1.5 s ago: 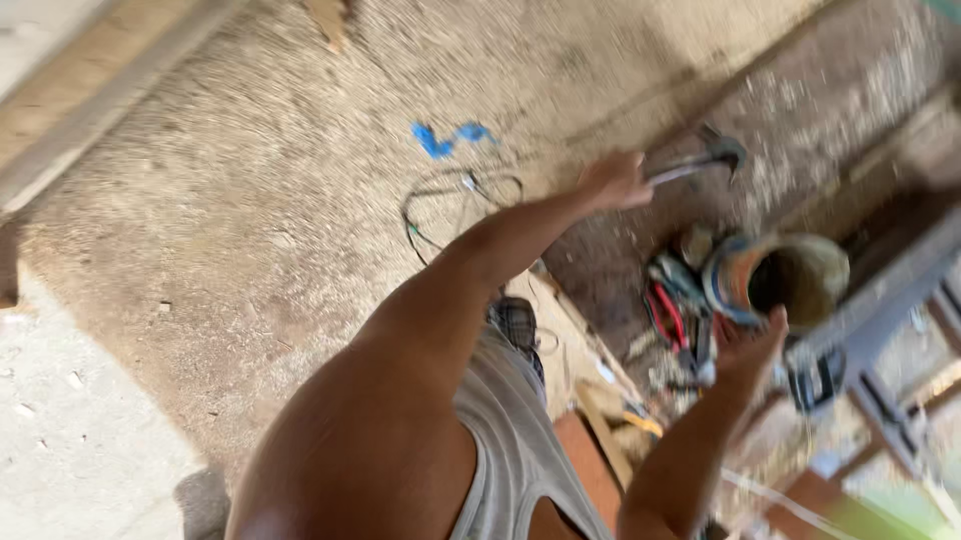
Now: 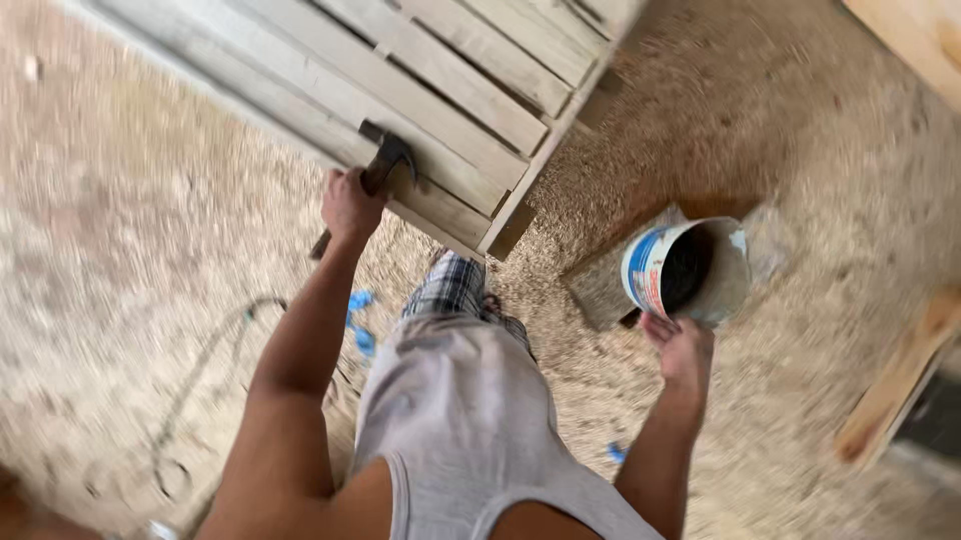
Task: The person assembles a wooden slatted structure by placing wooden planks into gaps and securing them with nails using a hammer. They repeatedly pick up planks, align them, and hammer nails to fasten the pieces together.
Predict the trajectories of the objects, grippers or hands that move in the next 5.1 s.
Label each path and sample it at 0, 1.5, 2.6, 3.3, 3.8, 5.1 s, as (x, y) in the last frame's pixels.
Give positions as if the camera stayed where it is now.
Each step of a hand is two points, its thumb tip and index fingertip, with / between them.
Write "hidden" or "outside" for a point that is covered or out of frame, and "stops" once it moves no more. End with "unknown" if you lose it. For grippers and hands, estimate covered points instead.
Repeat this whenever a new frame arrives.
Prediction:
claw hammer: (369, 177) outside outside stops
blue and white can of nails: (685, 272) outside stops
pale wooden slat: hidden (405, 52) (405, 52) (405, 52) (405, 52) (399, 26)
left hand: (387, 193)/(363, 181) (546, 86)/(523, 88) (509, 146)/(451, 181) (472, 171)/(446, 182) (469, 167)/(440, 179) (524, 61)/(461, 70)
right hand: (681, 315)/(665, 309) (586, 6)/outside (535, 135)/(521, 129) (554, 131)/(541, 126) (555, 136)/(543, 132) (571, 108)/(557, 103)

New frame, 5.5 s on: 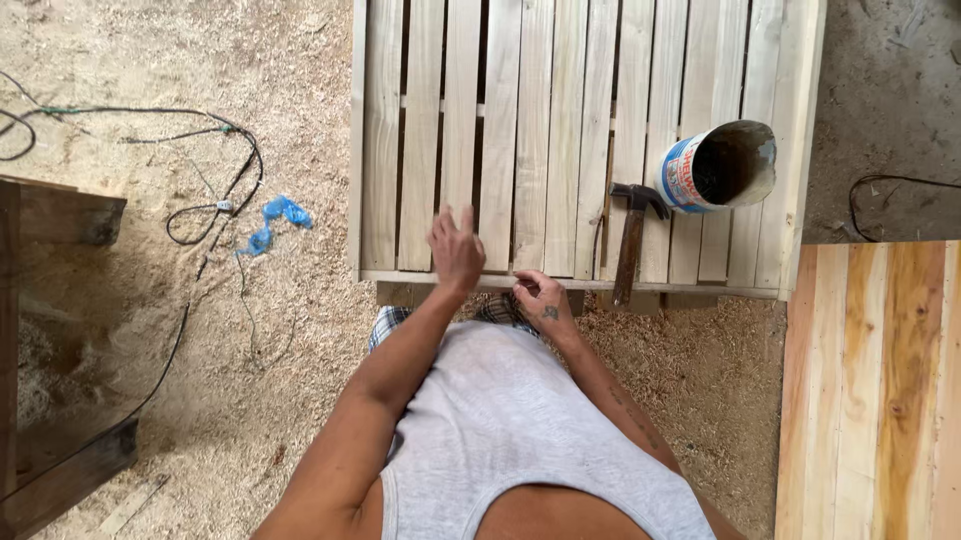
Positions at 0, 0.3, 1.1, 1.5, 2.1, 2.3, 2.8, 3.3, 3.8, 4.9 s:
pale wooden slat: (499, 121) (500, 120) (496, 102) (506, 121) stops
pale wooden slat: (533, 125) (533, 125) (533, 125) (536, 119) (535, 141) (541, 143) (533, 135) stops
pale wooden slat: (568, 126) (568, 126) (568, 126) (568, 126) (568, 126) (568, 126) (568, 126) (568, 126) (598, 127) (623, 133)
left hand: (476, 239)/(465, 207) (509, 251)/(474, 209) (486, 212)/(470, 192) (506, 234)/(489, 217) (523, 234)/(514, 220) (533, 236)/(529, 225) (508, 218)/(515, 230) (518, 223)/(509, 208) (525, 261)/(515, 251) (572, 271)/(564, 231)
right hand: (516, 285)/(517, 273) (518, 284)/(519, 272) (511, 254)/(544, 218) (526, 266)/(529, 248) (534, 284)/(548, 234) (542, 284)/(549, 238) (528, 281)/(546, 234) (545, 245)/(573, 204) (571, 253)/(572, 213) (687, 228)/(711, 241)

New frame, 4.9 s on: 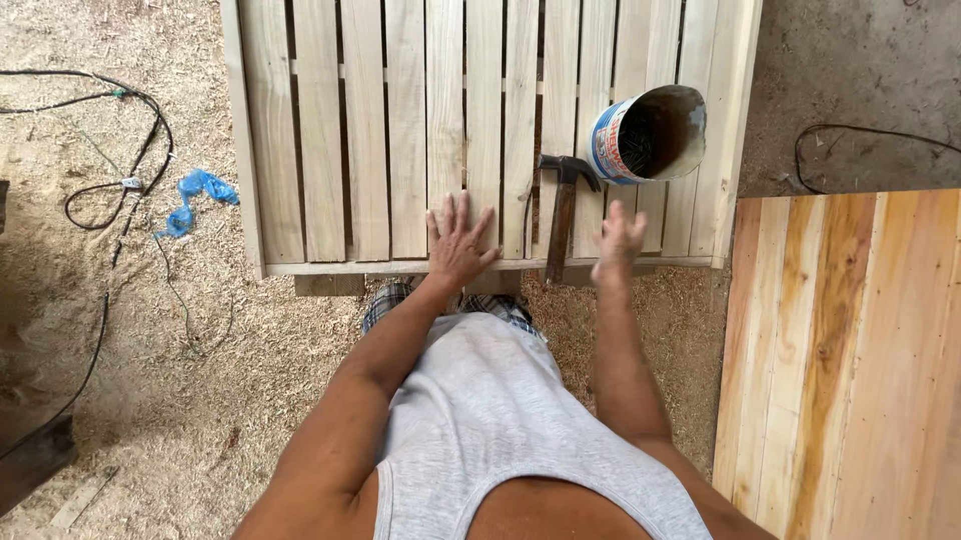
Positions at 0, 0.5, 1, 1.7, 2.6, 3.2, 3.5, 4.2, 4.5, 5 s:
claw hammer: (563, 207) (563, 207) (563, 185) (463, 316) (344, 337) (322, 292) (323, 285) (398, 388) (417, 406) (428, 405)
pale wooden slat: (318, 102) (318, 102) (318, 102) (318, 102) (454, 258) (433, 219) (427, 220) (370, 230) stops
left hand: (501, 247)/(492, 203) (532, 264)/(521, 235) (559, 231)/(544, 198) (474, 320)/(466, 323) (374, 341)/(381, 350) (344, 296)/(347, 306) (341, 288)/(340, 298) (415, 381)/(418, 387) (435, 403)/(441, 412) (444, 402)/(448, 415)
right hand: (616, 199)/(644, 210) (646, 137)/(645, 118) (626, 139)/(628, 116) (662, 89)/(662, 94) (338, 229)/(339, 233) (337, 227)/(331, 232) (330, 232)/(337, 232) (581, 151)/(583, 145) (636, 124)/(633, 106) (625, 126)/(623, 114)

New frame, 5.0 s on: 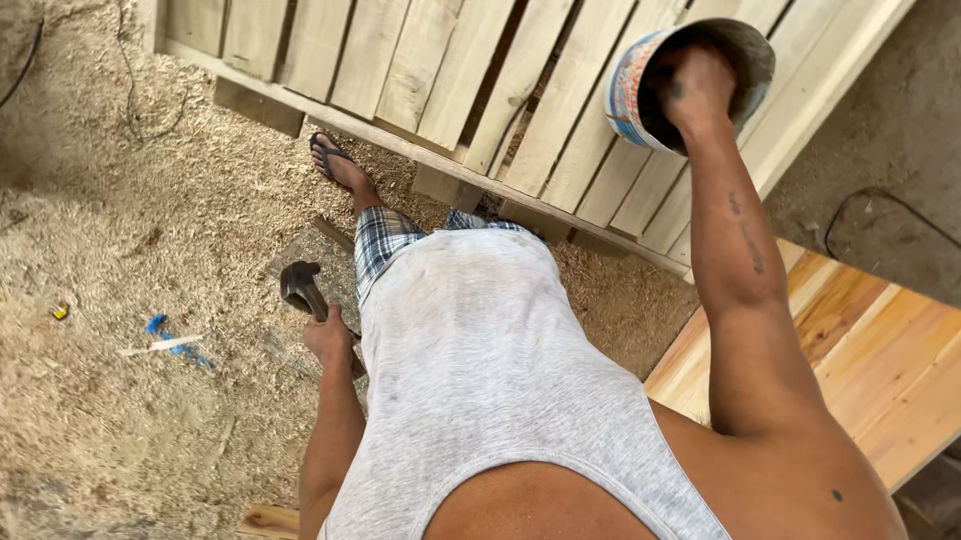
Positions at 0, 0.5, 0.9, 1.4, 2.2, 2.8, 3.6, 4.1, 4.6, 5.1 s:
claw hammer: (312, 299) (311, 304) (279, 236) (301, 173) (277, 195) (236, 173) (269, 130) (276, 156) (287, 187) (289, 169)
pale wooden slat: (315, 45) (315, 45) (315, 45) (315, 45) (315, 45) (369, 59) (380, 51) (298, 67) stops
pale wooden slat: (369, 56) (369, 56) (369, 56) (369, 56) (369, 56) (369, 56) (369, 56) (369, 56) (369, 56) (413, 75)
small bunch of nails: hidden (700, 67) (719, 59) (350, 167) (317, 208) hidden hidden hidden (340, 200) hidden
left hand: (333, 303)/(333, 317) (335, 309)/(341, 323) (311, 243)/(312, 258) (342, 188)/(340, 177) (317, 204)/(322, 215) (266, 180)/(278, 192) (279, 140)/(272, 150) (309, 179)/(300, 183) (328, 193)/(333, 213) (322, 183)/(327, 203)
right hand: (655, 79)/(660, 62) (713, 58)/(705, 57) (734, 49)/(721, 65) (366, 157)/(367, 167) (325, 212)/(329, 209) (305, 71)/(304, 72) (315, 81)/(340, 97) (323, 176)/(306, 139) (345, 207)/(346, 203) (355, 90)/(355, 95)

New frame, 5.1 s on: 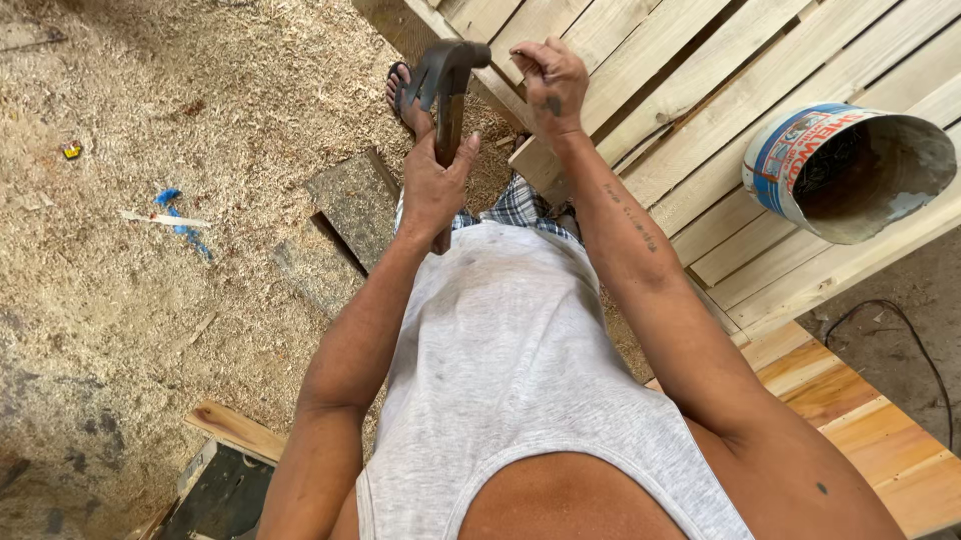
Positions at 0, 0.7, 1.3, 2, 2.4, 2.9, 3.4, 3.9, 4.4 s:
claw hammer: (447, 112) (486, 101) (469, 131) (490, 136) (487, 134) (524, 126) (517, 123) (439, 142) (452, 153)
pale wooden slat: (646, 47) (646, 47) (646, 47) (646, 47) (643, 81) (634, 84) (632, 67) (588, 60) (588, 60)
left hand: (476, 138)/(466, 158) (495, 126)/(471, 133) (495, 153)/(482, 139) (511, 172)/(491, 178) (514, 164)/(491, 178) (536, 156)/(503, 160) (517, 151)/(494, 151) (471, 168)/(457, 189) (478, 173)/(462, 199)
right hand: (522, 50)/(517, 55) (529, 62)/(521, 71) (521, 100)/(496, 98) (509, 187)/(500, 185) (562, 92)/(560, 89) (556, 88)/(553, 81) (546, 93)/(549, 85) (880, 135)/(891, 130) (807, 162)/(817, 144)

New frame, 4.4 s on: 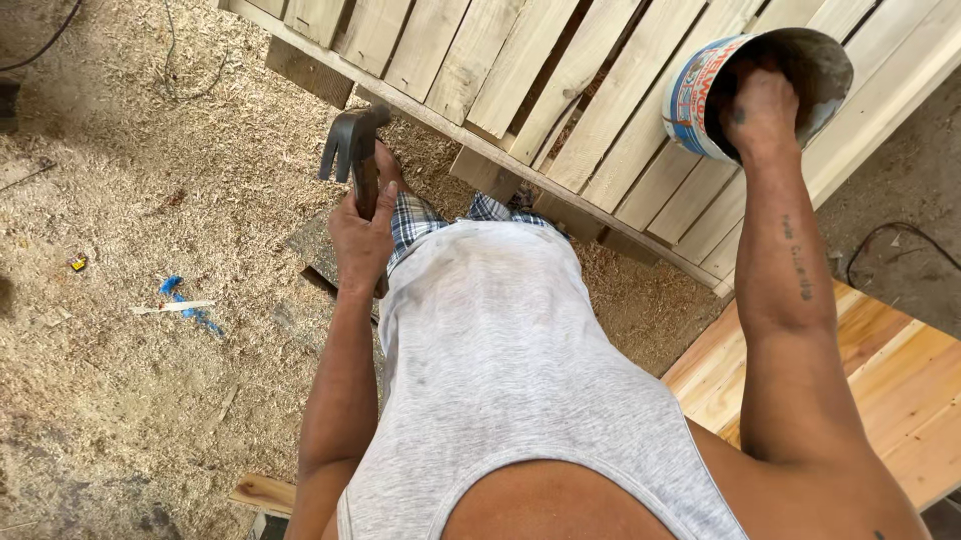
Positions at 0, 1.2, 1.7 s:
claw hammer: (362, 172) (431, 162) (472, 144)
left hand: (392, 185)/(386, 214) (452, 186)/(434, 203) (482, 171)/(461, 179)
right hand: (730, 99)/(734, 80) (486, 116)/(489, 117) (497, 115)/(497, 116)

